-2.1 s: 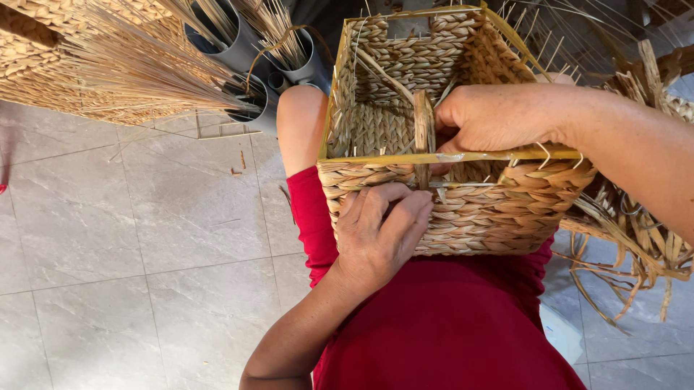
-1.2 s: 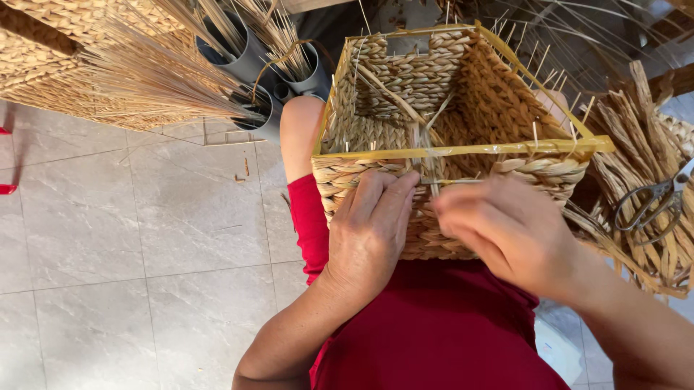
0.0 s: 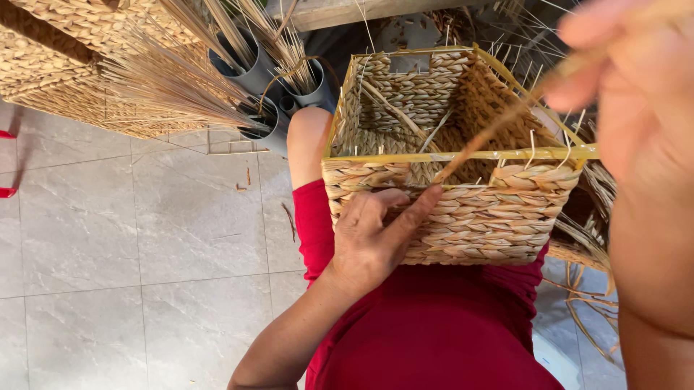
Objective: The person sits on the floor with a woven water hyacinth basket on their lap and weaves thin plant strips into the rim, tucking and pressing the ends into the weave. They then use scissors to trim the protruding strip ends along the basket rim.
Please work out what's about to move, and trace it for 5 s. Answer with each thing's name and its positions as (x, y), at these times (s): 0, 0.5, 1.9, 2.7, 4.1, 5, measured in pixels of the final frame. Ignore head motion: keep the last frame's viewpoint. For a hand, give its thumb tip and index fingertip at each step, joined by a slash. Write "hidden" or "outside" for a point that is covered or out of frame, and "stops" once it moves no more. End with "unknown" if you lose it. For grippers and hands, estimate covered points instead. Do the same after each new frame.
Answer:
flat dried water hyacinth strip: (537, 95) (471, 211) (425, 129) (415, 150) (493, 268) (481, 144)
left hand: (411, 209)/(432, 184) (426, 196)/(422, 175) (415, 223)/(428, 196) (414, 229)/(428, 202) (416, 201)/(427, 179) (426, 208)/(433, 168)
right hand: (623, 65)/(581, 69) (441, 174)/(410, 170) (426, 108)/(419, 121) (416, 142)/(416, 157) (570, 360)/(586, 349) (448, 161)/(415, 137)

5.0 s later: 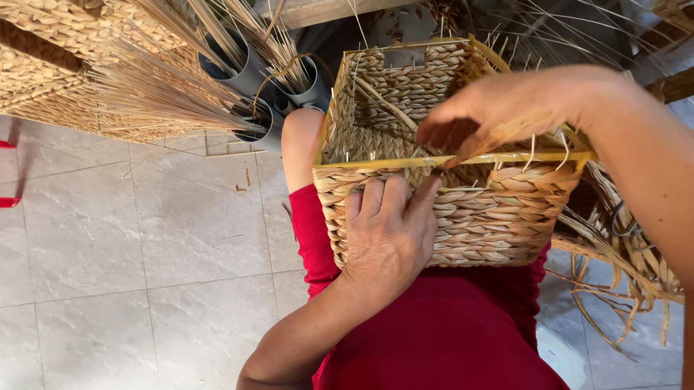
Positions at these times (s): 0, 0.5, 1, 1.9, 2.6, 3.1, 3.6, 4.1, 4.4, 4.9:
flat dried water hyacinth strip: (483, 144) (437, 168) (440, 106) (435, 140) (430, 145) (430, 150) stops
left hand: (426, 214)/(432, 172) (421, 215)/(426, 178) (411, 229)/(426, 206) (415, 229)/(426, 200) (413, 231)/(430, 204) (413, 231)/(429, 205) (416, 230)/(429, 206) (416, 230)/(429, 207) (415, 230)/(428, 208) (428, 221)/(428, 206)
right hand: (448, 163)/(412, 137) (441, 156)/(431, 152) (440, 112)/(430, 75) (430, 119)/(422, 126) (429, 130)/(413, 144) (416, 148)/(412, 156) (424, 154)/(411, 156) (430, 178)/(422, 178) (425, 179)/(420, 174) (424, 185)/(424, 185)

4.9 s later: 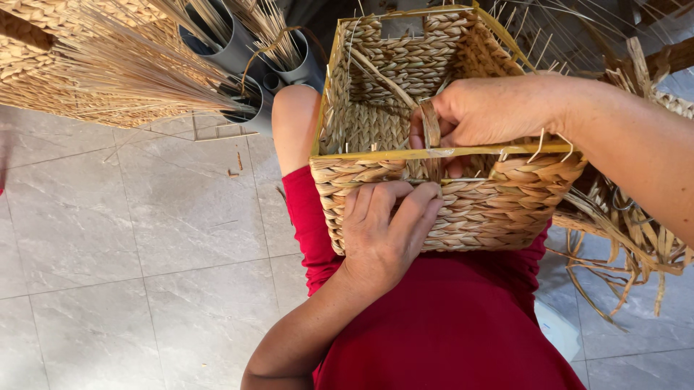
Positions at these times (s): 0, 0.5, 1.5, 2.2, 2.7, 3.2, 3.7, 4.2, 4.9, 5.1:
flat dried water hyacinth strip: (430, 130) (438, 197) (553, 234) (477, 83) (493, 135) (452, 161) (455, 87) (469, 98) (458, 132) (455, 135)
left hand: (431, 202)/(431, 186) (443, 240)/(442, 237) (405, 196)/(433, 163) (426, 201)/(449, 154) (434, 195)/(436, 160) (447, 181)/(438, 166) (443, 177)/(430, 179) (443, 181)/(440, 168) (451, 187)/(436, 173) (449, 189)/(430, 164)
right hand: (426, 164)/(425, 164) (502, 120)/(500, 94) (584, 253)/(570, 238) (488, 84)/(468, 81) (471, 175)/(438, 161) (460, 164)/(439, 159) (450, 97)/(448, 88) (485, 72)/(471, 59) (463, 141)/(440, 140) (453, 155)/(438, 151)

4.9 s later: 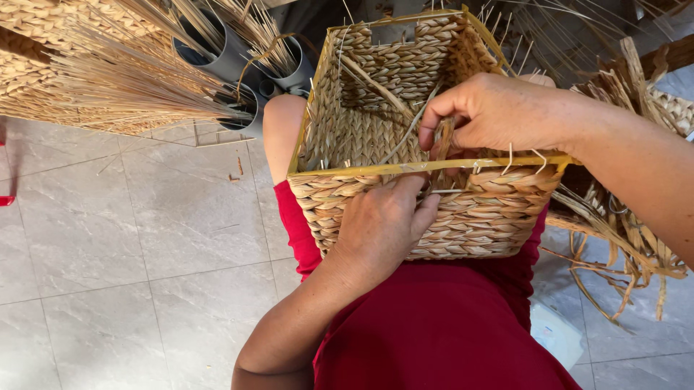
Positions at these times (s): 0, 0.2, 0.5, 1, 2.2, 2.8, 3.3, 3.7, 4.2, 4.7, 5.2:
flat dried water hyacinth strip: (442, 141) (440, 144) (442, 151) (454, 156) (491, 127) (396, 206) (399, 159) (416, 170) (404, 135) (439, 134) (445, 146)
left hand: (435, 197)/(421, 183) (434, 198)/(415, 173) (426, 198)/(421, 187) (429, 179)/(421, 189) (415, 213)/(441, 185) (394, 203)/(408, 176) (408, 191)/(414, 165) (416, 192)/(409, 169) (422, 196)/(410, 178) (430, 189)/(426, 191) (440, 201)/(431, 189)
right hand: (447, 150)/(425, 149) (438, 164)/(423, 160) (442, 182)/(425, 161) (461, 222)/(461, 198) (558, 102)/(563, 105) (426, 182)/(406, 167) (402, 153)/(392, 148) (417, 158)/(412, 151) (419, 133)/(413, 131) (450, 103)/(429, 83) (441, 145)/(428, 144)

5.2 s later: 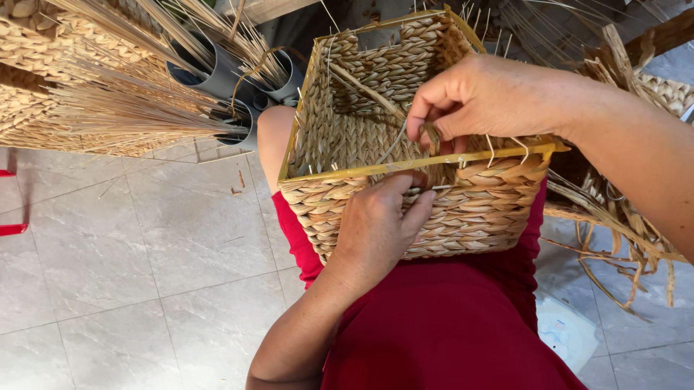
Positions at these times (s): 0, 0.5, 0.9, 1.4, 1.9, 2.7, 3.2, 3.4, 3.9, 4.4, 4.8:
flat dried water hyacinth strip: (433, 139) (430, 151) (431, 154) (435, 181) (441, 184) (521, 141) (449, 166) (440, 170) (426, 102) (441, 139) (444, 146)
left hand: (432, 193)/(422, 182) (428, 198)/(408, 181) (427, 203)/(409, 176) (428, 186)/(429, 180) (430, 182)/(428, 175) (415, 215)/(446, 187) (431, 193)/(440, 170) (430, 191)/(427, 174) (442, 186)/(441, 188) (459, 193)/(445, 184) (454, 193)/(439, 184)
right hand: (429, 138)/(416, 138) (430, 146)/(413, 152) (441, 164)/(415, 161) (497, 97)/(487, 72) (450, 214)/(455, 208) (605, 121)/(610, 129) (447, 116)/(419, 105) (439, 171)/(412, 161) (432, 125)/(425, 93) (452, 122)/(433, 113) (445, 141)/(430, 145)

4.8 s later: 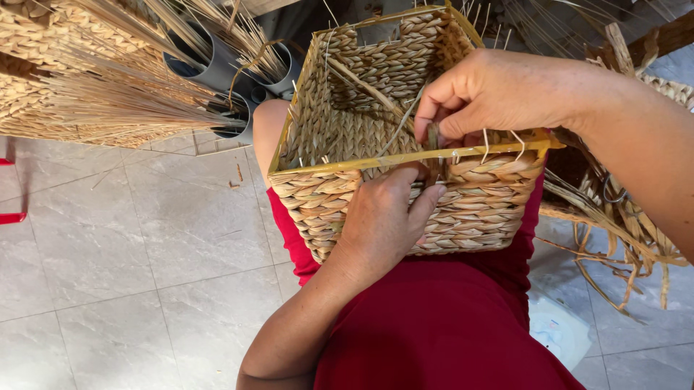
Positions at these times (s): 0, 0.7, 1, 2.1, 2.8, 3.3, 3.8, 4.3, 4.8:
flat dried water hyacinth strip: (433, 141) (444, 178) (445, 170) (438, 211) (445, 159) (439, 157) (442, 159) (439, 155) (433, 159)
left hand: (440, 187)/(427, 178) (436, 196)/(426, 179) (429, 177)/(427, 176) (426, 198)/(438, 171) (433, 189)/(439, 169) (436, 184)/(420, 172) (433, 193)/(426, 178) (434, 224)/(451, 187) (432, 222)/(448, 186)
right hand: (434, 136)/(419, 140) (451, 158)/(435, 155) (512, 117)/(499, 97) (457, 250)/(462, 240) (442, 138)/(413, 128) (423, 141)/(425, 128) (446, 150)/(430, 140) (440, 142)/(429, 140) (434, 145)/(423, 148)

